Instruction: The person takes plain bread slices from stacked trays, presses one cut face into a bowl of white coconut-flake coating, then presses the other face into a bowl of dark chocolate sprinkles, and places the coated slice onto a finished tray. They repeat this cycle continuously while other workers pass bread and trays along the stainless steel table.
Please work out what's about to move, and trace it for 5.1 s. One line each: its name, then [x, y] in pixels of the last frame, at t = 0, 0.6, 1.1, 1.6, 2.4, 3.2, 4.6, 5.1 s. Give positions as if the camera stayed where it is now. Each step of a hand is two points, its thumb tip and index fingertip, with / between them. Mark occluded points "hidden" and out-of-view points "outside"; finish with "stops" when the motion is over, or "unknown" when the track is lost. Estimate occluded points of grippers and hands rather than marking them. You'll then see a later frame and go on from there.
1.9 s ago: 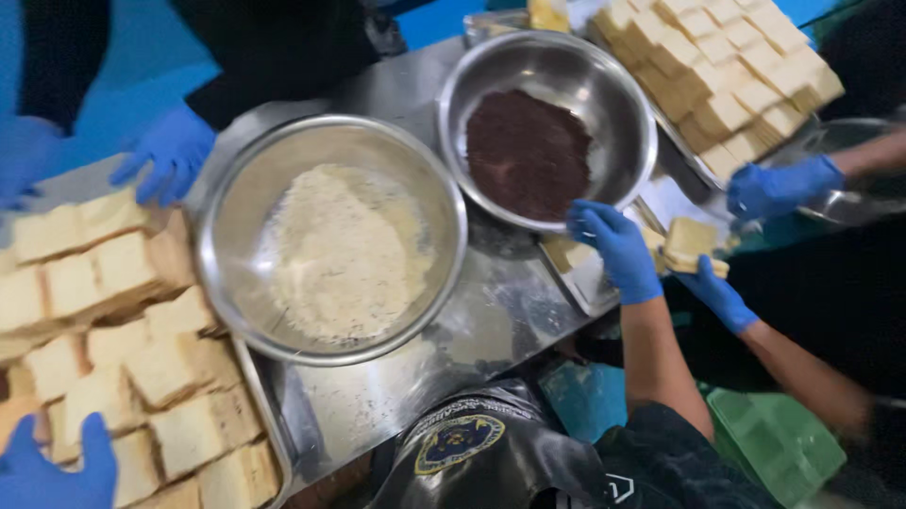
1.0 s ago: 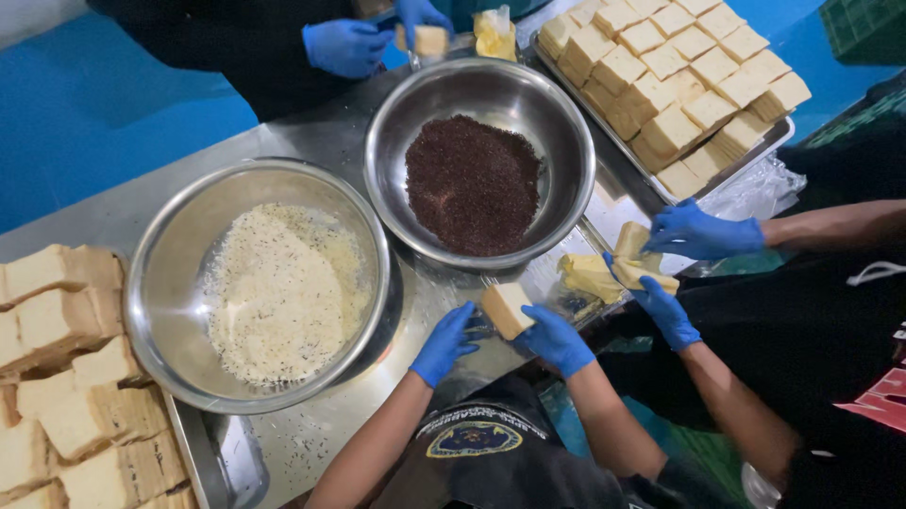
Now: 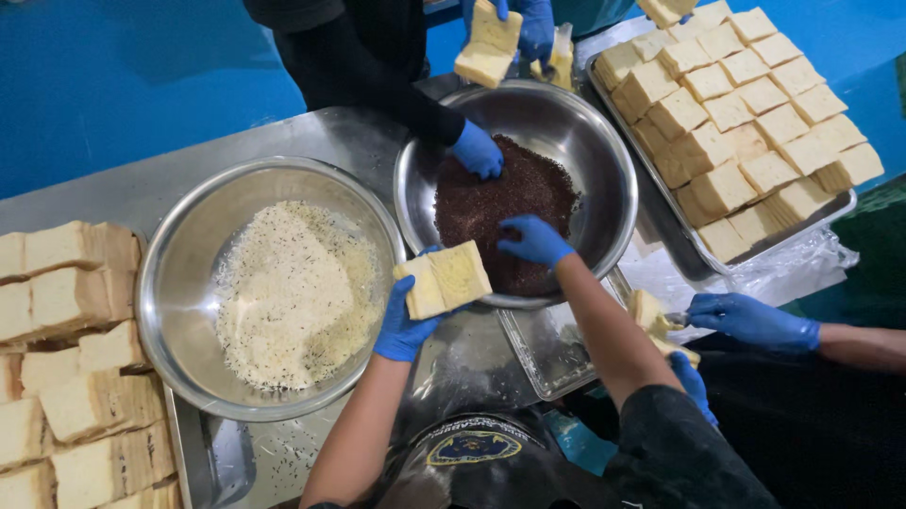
white bread sandwich: [443, 280] [482, 238] [493, 239] [491, 239] [423, 253] [239, 328] [305, 313] [296, 316]
left hand: [409, 280]/[434, 253] [466, 222]/[462, 215] [478, 218]/[480, 212] [474, 214]/[490, 216] [392, 240]/[410, 228] [204, 336]/[214, 309] [267, 304]/[293, 291] [260, 304]/[286, 289]
right hand: [496, 245]/[496, 223] [520, 225]/[513, 225] [517, 224]/[513, 223] [504, 224]/[498, 222] [504, 202]/[512, 170] [343, 335]/[351, 314] [290, 304]/[280, 294] [295, 313]/[287, 307]

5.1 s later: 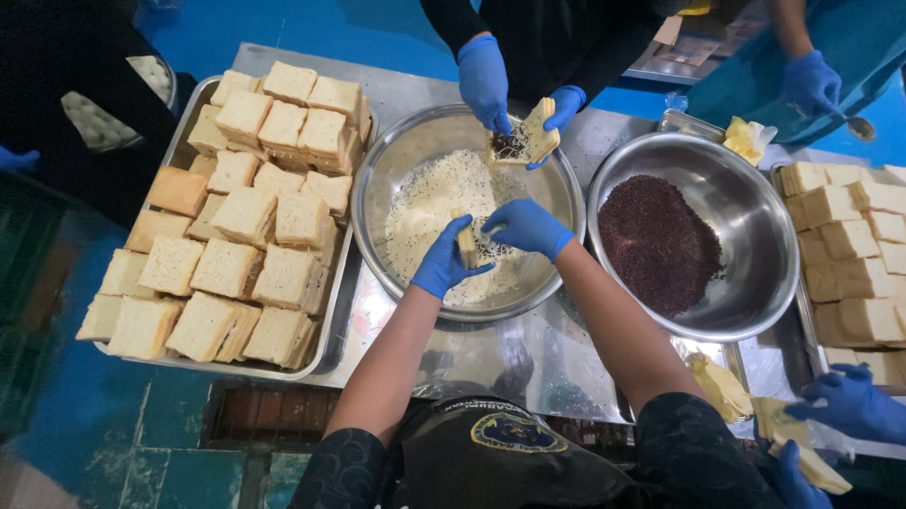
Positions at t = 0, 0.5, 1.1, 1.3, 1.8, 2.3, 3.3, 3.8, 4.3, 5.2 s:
white bread sandwich: [478, 243] [474, 253] [353, 290] [294, 344] [272, 325] [256, 325] stops
white bread sandwich: hidden hidden hidden hidden hidden hidden [641, 346] [645, 349] [636, 310] [655, 248]
left hand: [466, 218]/[473, 219] [459, 229]/[475, 230] [354, 302]/[334, 289] [299, 351]/[279, 339] [267, 329]/[257, 328] [247, 333]/[241, 348] [571, 331]/[573, 295] [638, 357]/[625, 336] [600, 291]/[610, 287] [641, 228]/[635, 227]
right hand: [492, 238]/[484, 231] [505, 239]/[489, 240] [373, 298]/[364, 285] [349, 338]/[339, 313] [409, 317]/[403, 294] [433, 312]/[426, 294] [632, 341]/[648, 348] [623, 375]/[641, 366] [650, 334]/[651, 312] [668, 283]/[657, 281]

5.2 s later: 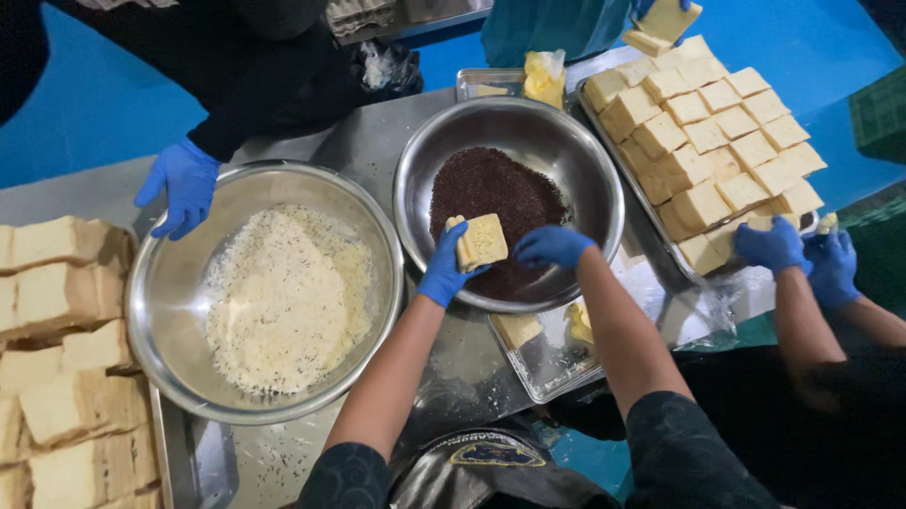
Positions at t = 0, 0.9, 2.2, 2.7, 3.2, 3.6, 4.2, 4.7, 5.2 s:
white bread sandwich: [478, 242] [488, 246] [418, 251] [219, 312] [224, 325] [244, 325] [262, 318] stops
left hand: [461, 223]/[465, 217] [478, 219]/[495, 227] [402, 224]/[431, 225] [209, 296]/[226, 274] [224, 303]/[241, 282] [246, 301]/[265, 288] [263, 289]/[286, 279] stops
right hand: [519, 258]/[511, 258] [514, 235]/[507, 233] [506, 230]/[511, 201] [341, 341]/[334, 305] [332, 323]/[330, 307] [316, 260]/[317, 244] [299, 282]/[287, 278] [301, 277]/[291, 275] [289, 283]/[282, 278]

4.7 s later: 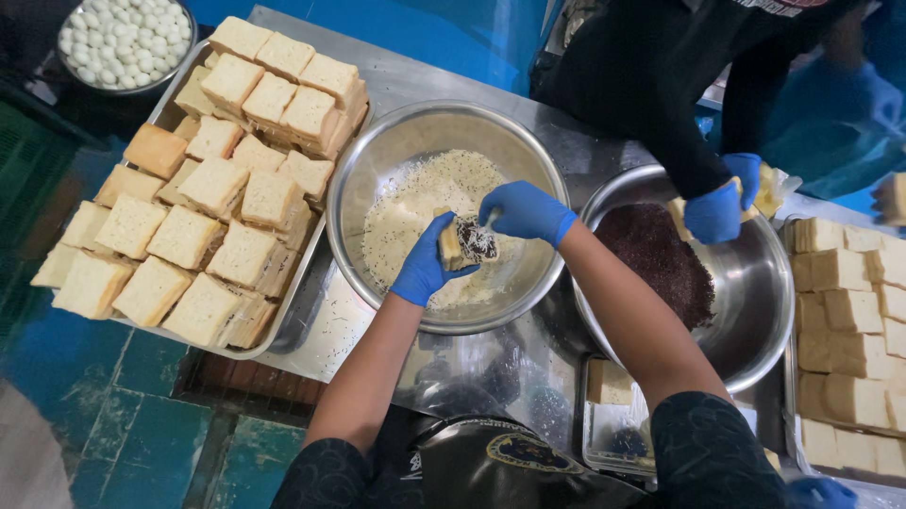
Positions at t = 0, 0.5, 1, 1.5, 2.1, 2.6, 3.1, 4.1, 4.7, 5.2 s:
white bread sandwich: [466, 242] [470, 243] [462, 249] [466, 256] [394, 197] [313, 164] [302, 163] [304, 177] stops
white bread sandwich: hidden hidden hidden hidden hidden hidden hidden [606, 432] [632, 383] [580, 327]
left hand: [448, 217]/[458, 220] [450, 217]/[461, 219] [437, 224]/[451, 222] [479, 235]/[441, 225] [371, 222]/[370, 211] [342, 274]/[353, 267] [353, 279]/[368, 272] [575, 408]/[583, 410] [632, 390]/[633, 362] [562, 313]/[579, 299]
right hand: [491, 227]/[482, 221] [483, 226]/[477, 218] [514, 226]/[516, 198] [490, 263]/[482, 248] [422, 193]/[409, 180] [340, 152]/[338, 151] [330, 155]/[338, 158] [587, 439]/[633, 430] [605, 424]/[652, 411] [651, 342]/[653, 325]

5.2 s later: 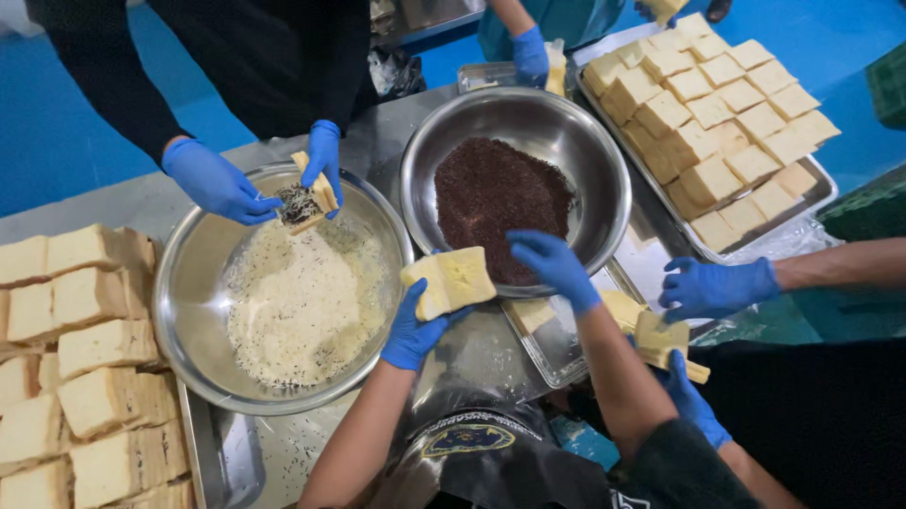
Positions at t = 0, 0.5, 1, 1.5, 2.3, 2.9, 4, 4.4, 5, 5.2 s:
white bread sandwich: [449, 281] [437, 249] [494, 225] [495, 226] [495, 226] [366, 247] [279, 304] [300, 305] [313, 306] [312, 307]
left hand: [420, 284]/[435, 258] [416, 251]/[433, 237] [488, 210]/[491, 205] [490, 207]/[495, 209] [489, 206]/[494, 204] [347, 253]/[348, 228] [248, 309]/[261, 290] [271, 304]/[283, 289] [284, 298]/[299, 285] [280, 299]/[294, 286]
right hand: [511, 250]/[506, 234] [493, 281]/[486, 263] [527, 215]/[521, 213] [520, 213]/[514, 213] [502, 216]/[496, 215] [438, 246]/[433, 227] [359, 338]/[361, 314] [330, 267]/[335, 255] [304, 288]/[298, 281] [309, 294]/[298, 283]

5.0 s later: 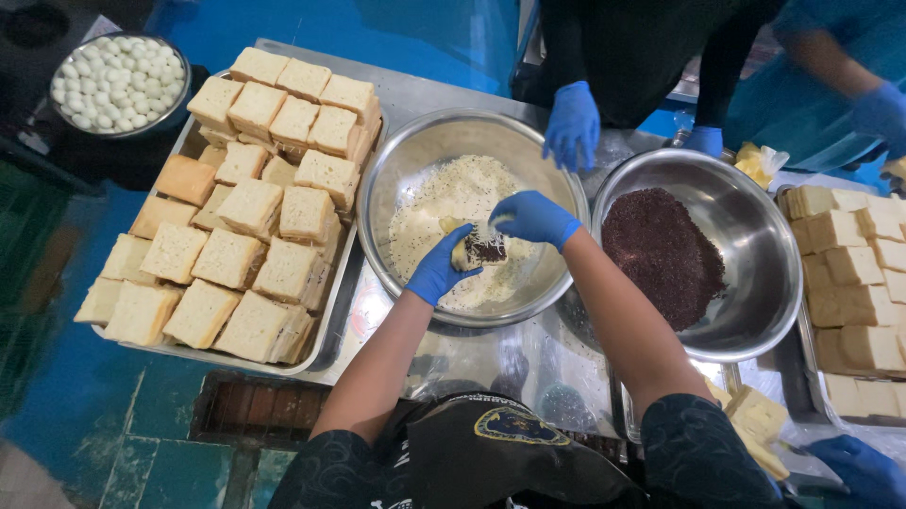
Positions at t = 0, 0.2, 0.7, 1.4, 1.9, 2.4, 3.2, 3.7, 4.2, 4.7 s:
white bread sandwich: [478, 249] [477, 249] [474, 246] [474, 245] [480, 245] [424, 232] [189, 183] [200, 184] [251, 171] hidden
left hand: [466, 228]/[474, 225] [462, 227]/[470, 223] [460, 225]/[469, 224] [459, 226]/[469, 223] [467, 224]/[459, 217] [427, 225]/[407, 216] [208, 181]/[191, 170] [229, 190]/[202, 158] unknown
right hand: [496, 230]/[490, 222] [493, 237]/[487, 223] [490, 242]/[486, 230] [509, 233]/[496, 231] [499, 247]/[490, 241] [443, 241]/[434, 229] [435, 225]/[425, 213] [456, 238]/[446, 223] [636, 385]/[633, 378] [614, 393]/[635, 394]

